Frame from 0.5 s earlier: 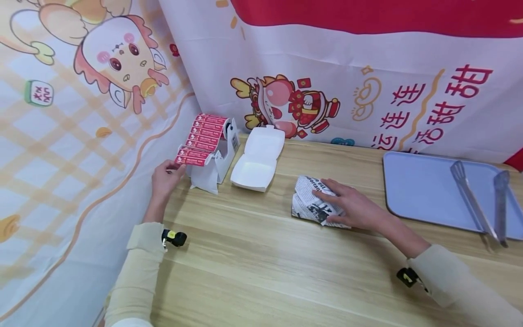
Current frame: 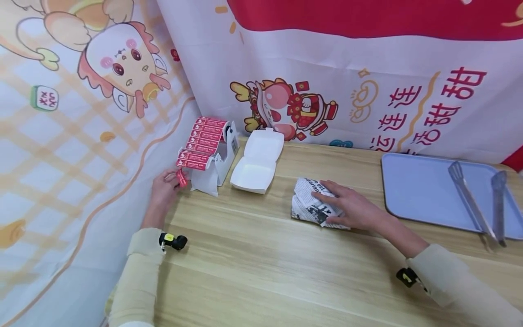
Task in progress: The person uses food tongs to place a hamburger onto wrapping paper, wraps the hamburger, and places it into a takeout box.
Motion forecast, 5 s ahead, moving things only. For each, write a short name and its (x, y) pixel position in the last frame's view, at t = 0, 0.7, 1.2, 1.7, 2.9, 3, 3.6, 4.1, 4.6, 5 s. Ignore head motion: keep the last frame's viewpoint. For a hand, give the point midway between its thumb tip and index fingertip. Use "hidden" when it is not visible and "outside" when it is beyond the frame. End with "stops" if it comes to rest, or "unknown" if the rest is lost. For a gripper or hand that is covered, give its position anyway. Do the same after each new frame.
red sticker label: (182, 180) (189, 167) (189, 167) (189, 167) (189, 167) (189, 167) (179, 166) (176, 174) (179, 173) (182, 169)
left hand: (178, 174) (190, 182) (186, 195) (178, 201) (177, 184) (183, 175) (182, 171) (178, 177) (180, 173) (183, 173)

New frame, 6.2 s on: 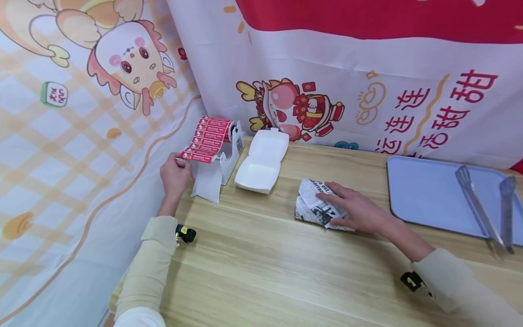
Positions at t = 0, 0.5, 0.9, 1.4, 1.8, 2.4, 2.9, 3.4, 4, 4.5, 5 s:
red sticker label: (189, 172) (188, 177) (187, 182) (186, 187) (186, 188) (178, 181) (186, 194) (187, 190) (176, 185) (171, 186) (165, 195)
red sticker label with white back: (196, 158) (197, 159) (187, 172) (192, 174) (191, 172) (187, 175) (189, 186) (189, 178) (195, 179) (195, 182) (173, 203)
left hand: (182, 159) (180, 159) (175, 163) (176, 164) (184, 173) (180, 178) (181, 181) (182, 183) (181, 187) (177, 187) (158, 192)

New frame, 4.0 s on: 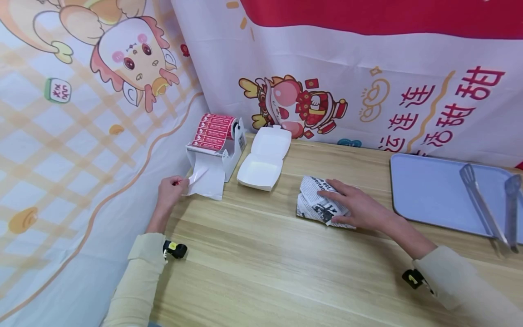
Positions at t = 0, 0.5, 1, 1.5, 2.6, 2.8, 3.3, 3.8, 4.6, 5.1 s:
red sticker label: (178, 183) (174, 184) (167, 192) (162, 200) (180, 207) (186, 204) (190, 204) (179, 197) (179, 195) (184, 195)
red sticker label with white back: (197, 176) (197, 179) (176, 200) (167, 209) (187, 188) (192, 190) (193, 194) (188, 193) (199, 198) (203, 194)
left hand: (183, 185) (179, 185) (161, 189) (160, 196) (183, 196) (186, 195) (187, 195) (181, 199) (189, 200) (186, 195)

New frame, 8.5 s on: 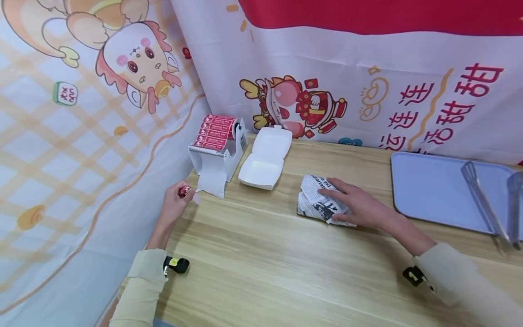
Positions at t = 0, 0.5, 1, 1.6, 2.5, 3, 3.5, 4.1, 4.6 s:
red sticker label: (183, 191) (183, 187) (182, 185) (194, 191) (209, 189) (214, 192) (219, 208) (245, 223) (286, 225)
red sticker label with white back: (196, 197) (200, 202) (199, 207) (216, 202) (218, 204) (215, 201) (223, 200) (258, 202) (307, 215)
left hand: (187, 194) (189, 193) (189, 193) (202, 194) (207, 191) (205, 193) (213, 197) (248, 210) (290, 212)

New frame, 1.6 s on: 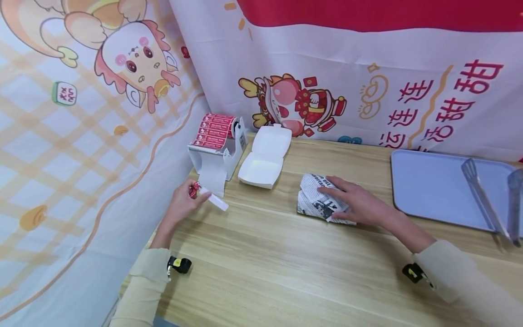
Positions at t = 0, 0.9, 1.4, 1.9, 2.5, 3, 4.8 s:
red sticker label: (194, 190) (209, 188) (213, 191) (219, 206) (245, 222) (285, 223) hidden
red sticker label with white back: (216, 201) (218, 203) (215, 200) (222, 199) (257, 201) (306, 214) hidden
left hand: (201, 193) (207, 190) (205, 192) (213, 196) (247, 209) (289, 210) unknown

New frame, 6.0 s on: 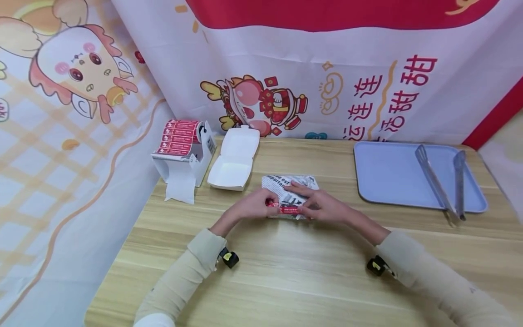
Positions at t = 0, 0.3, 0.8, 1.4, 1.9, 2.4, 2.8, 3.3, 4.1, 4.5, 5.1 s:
hamburger wrapped in newsprint paper: (288, 194) (290, 194) (289, 192) (290, 192) (295, 192) stops
red sticker label: (271, 203) (268, 202) (268, 200) (247, 198) (288, 189) (288, 190) (289, 193) (287, 195) (286, 191) (288, 189) (292, 184)
red sticker label with white back: (288, 210) (288, 211) (287, 208) (288, 206) (293, 206) (297, 208) (298, 207) (302, 205) (302, 204) (305, 202) (298, 205)
left hand: (272, 211) (269, 210) (270, 208) (253, 203) (288, 197) (288, 199) (291, 199) (287, 202) (285, 198) (296, 192) (292, 191)
right hand: (295, 215) (296, 217) (295, 212) (297, 208) (297, 209) (306, 210) (306, 197) stops

